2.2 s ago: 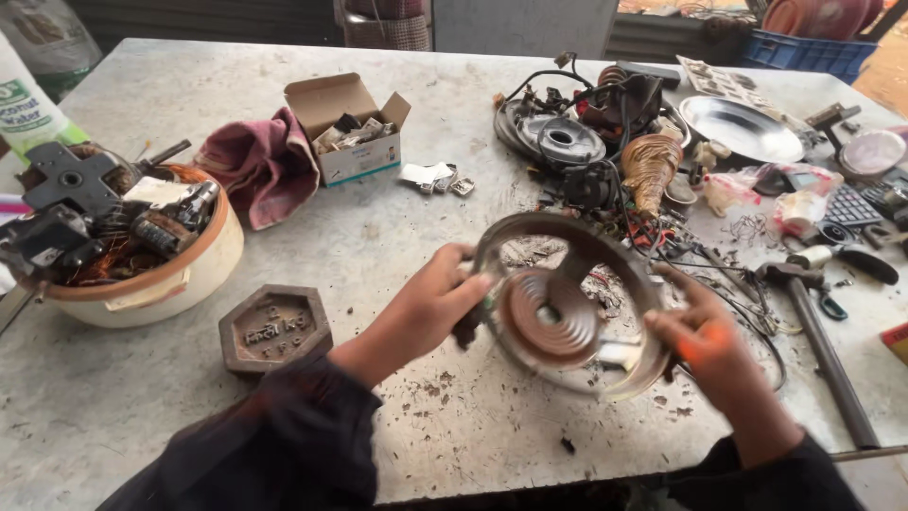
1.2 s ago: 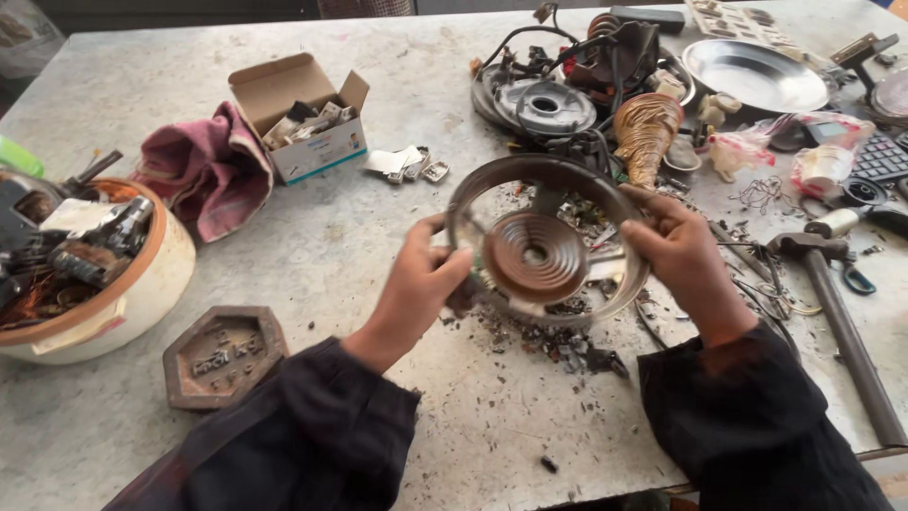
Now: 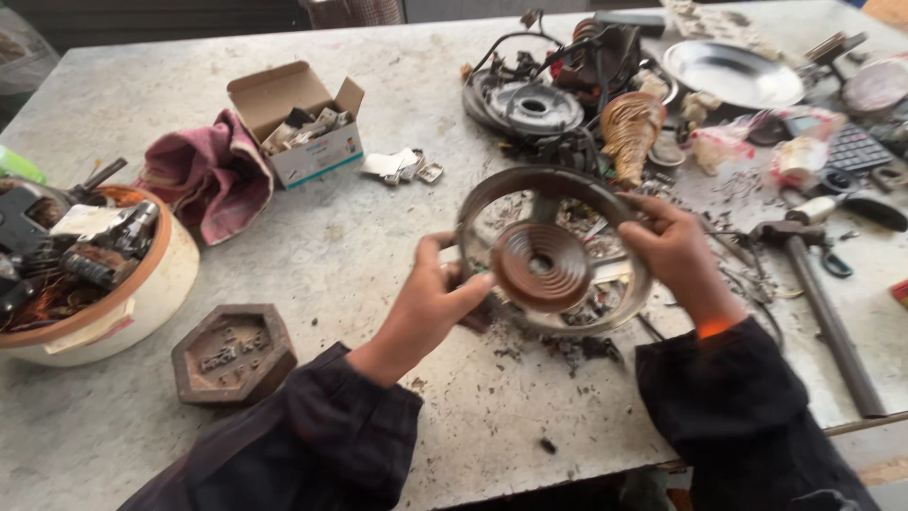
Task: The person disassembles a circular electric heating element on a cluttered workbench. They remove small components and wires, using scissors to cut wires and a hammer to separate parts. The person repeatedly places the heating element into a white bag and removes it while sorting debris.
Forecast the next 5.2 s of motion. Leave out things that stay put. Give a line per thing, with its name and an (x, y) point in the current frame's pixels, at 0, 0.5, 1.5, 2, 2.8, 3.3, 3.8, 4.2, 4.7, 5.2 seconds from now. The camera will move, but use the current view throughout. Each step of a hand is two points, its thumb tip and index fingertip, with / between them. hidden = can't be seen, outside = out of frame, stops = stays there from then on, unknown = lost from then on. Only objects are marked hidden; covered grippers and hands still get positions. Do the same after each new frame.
round metal frame with brown ribbed center: (546, 258) (534, 309) (528, 258) (553, 249) (560, 246) (546, 257) (442, 299) (434, 307) stops
left hand: (485, 276)/(464, 244) (467, 347)/(440, 304) (456, 273)/(446, 234) (495, 354)/(489, 366) (82, 273)/(74, 265) (486, 345)/(485, 266) (398, 402)/(393, 365) (399, 415)/(388, 379) (393, 423)/(383, 382) (397, 422)/(385, 381)
right hand: (624, 226)/(622, 196) (616, 264)/(606, 226) (616, 226)/(610, 189) (630, 229)/(627, 196) (638, 229)/(633, 199) (634, 230)/(625, 201) (646, 236)/(644, 225) (728, 257)/(729, 249) (651, 239)/(645, 230) (671, 242)/(641, 232)

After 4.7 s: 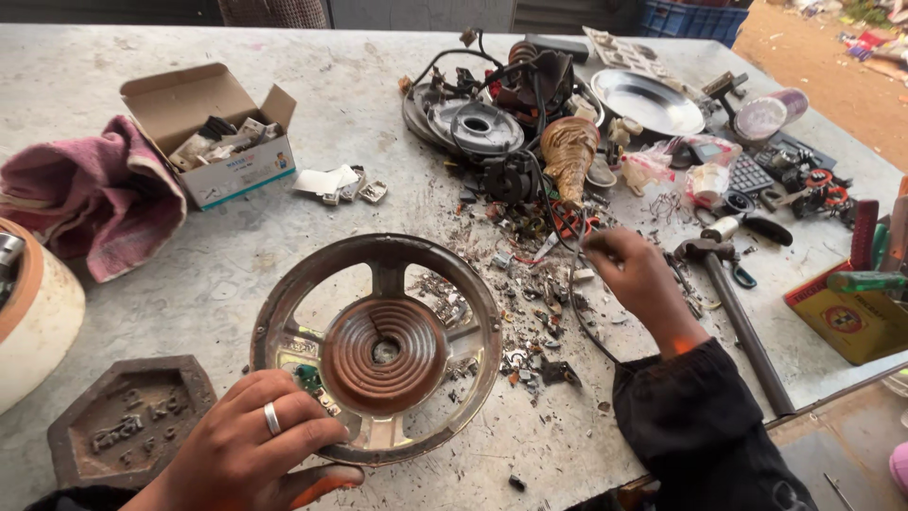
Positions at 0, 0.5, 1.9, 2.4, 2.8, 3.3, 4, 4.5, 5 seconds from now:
round metal frame with brown ribbed center: (382, 349) (383, 348) (389, 346) (388, 348) (386, 350) (386, 350) (383, 344) (481, 253) (517, 297)
black motor part with cable: (511, 177) (511, 177) (503, 163) (585, 180) (575, 188) stops
cone-shaped copper coil: (567, 153) (567, 153) hidden (592, 144) (600, 160) stops
left hand: (349, 478)/(336, 433) (354, 477)/(338, 432) (344, 438)/(348, 430) (337, 445)/(347, 430) (350, 464)/(356, 416) (293, 352)/(254, 286) (270, 327)/(283, 297) (412, 234)/(405, 220) (439, 332)/(414, 292)
right hand: (591, 257)/(585, 249) (607, 259)/(580, 250) (518, 170)/(521, 135) (593, 194)/(618, 131) (479, 245)/(489, 206) (580, 245)/(552, 216) (471, 313)/(457, 289) (544, 209)/(533, 192) (573, 237)/(556, 214)

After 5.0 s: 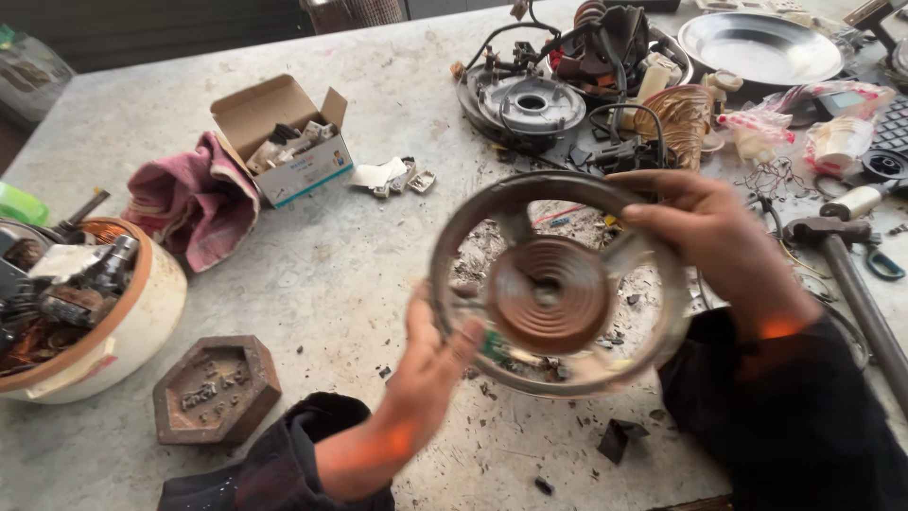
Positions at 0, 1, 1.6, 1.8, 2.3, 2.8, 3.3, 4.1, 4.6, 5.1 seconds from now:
round metal frame with brown ribbed center: (552, 288) (526, 256) (543, 207) (469, 226) (494, 269) (527, 255) (485, 241) (565, 281) (567, 268) (559, 242)
left hand: (466, 323)/(453, 281) (477, 265)/(441, 214) (461, 202)/(467, 172) (408, 196)/(405, 185) (423, 232)/(427, 217) (451, 222)/(466, 217) (408, 196)/(426, 199) (512, 283)/(536, 223) (506, 224)/(525, 193) (478, 222)/(484, 211)
right hand: (629, 219)/(612, 194) (605, 191)/(598, 170) (641, 164)/(625, 148) (559, 208)/(548, 186) (578, 232)/(567, 186) (598, 195)/(586, 180) (570, 206)/(561, 175) (600, 235)/(593, 230) (591, 245)/(586, 219) (677, 174)/(678, 151)

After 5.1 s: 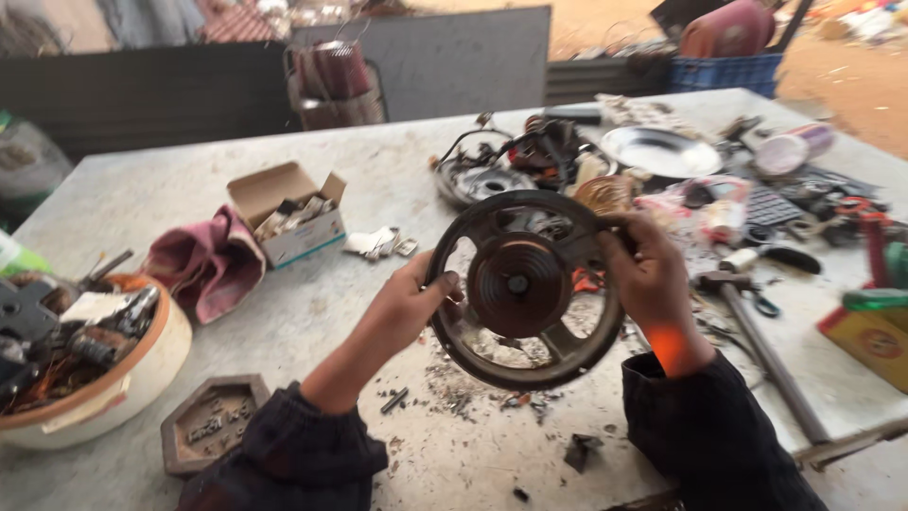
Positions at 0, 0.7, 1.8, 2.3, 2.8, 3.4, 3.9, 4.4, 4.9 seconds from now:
round metal frame with brown ribbed center: (522, 287) outside outside outside outside outside outside outside outside
left hand: (457, 275)/(461, 268) outside outside outside outside outside outside outside outside
right hand: (605, 237)/(604, 221) outside outside outside outside outside outside outside outside

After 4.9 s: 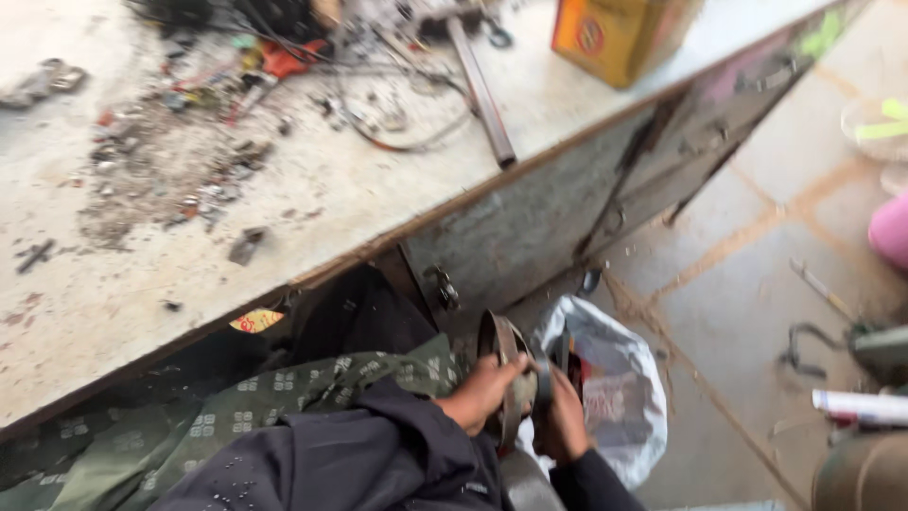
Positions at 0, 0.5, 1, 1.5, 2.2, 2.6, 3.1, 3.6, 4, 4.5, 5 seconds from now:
round metal frame with brown ribbed center: (511, 376) (514, 372) (536, 366) (512, 347) (389, 283) outside outside outside outside stops
thin red and white wires with small connector: hidden (210, 69) (210, 69) (210, 69) (210, 69) (210, 69) (210, 69) (249, 95) (99, 256) (79, 274) (172, 228)
left hand: (526, 355)/(536, 371) (549, 375)/(556, 383) (566, 410)/(566, 400) (558, 343)/(566, 358) (427, 283)/(455, 312) outside outside (66, 176)/(55, 192) outside outside outside
right hand: (543, 359)/(525, 347) (539, 373)/(525, 365) (552, 374)/(539, 372) (592, 321)/(586, 311) (594, 258)/(601, 236) (440, 166)/(431, 134) (346, 48)/(350, 51) outside (22, 149)/outside (70, 250)/(46, 225) (71, 217)/(63, 198)

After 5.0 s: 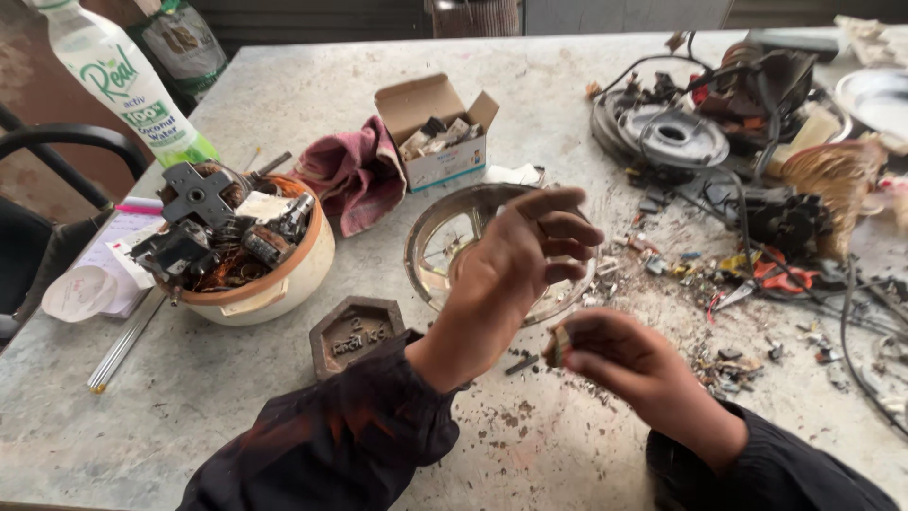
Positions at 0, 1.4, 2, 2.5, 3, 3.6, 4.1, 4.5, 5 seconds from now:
orange-handled scissors: (766, 280) (766, 280) (766, 280) (764, 278) (762, 276) (738, 298) (720, 298) (701, 299) (634, 333)
thin red and white wires with small connector: (558, 345) (601, 294) (643, 343) (663, 293) (646, 267) (640, 267) (639, 262) (688, 337) (681, 279)
left hand: (524, 250)/(573, 209) (582, 292)/(588, 264) (611, 358)/(620, 355) (592, 294)/(624, 275) (586, 292)/(608, 269) (580, 288)/(589, 273) (582, 288)/(587, 272) (640, 337)/(650, 321) (620, 292)/(642, 270)
right hand: (575, 360)/(559, 328) (636, 323)/(621, 321) (729, 278)/(709, 316) (763, 229)/(726, 238) (789, 266)/(760, 257) (770, 286)/(746, 277) (748, 269)/(750, 260) (737, 248)/(720, 237) (661, 305)/(628, 280)

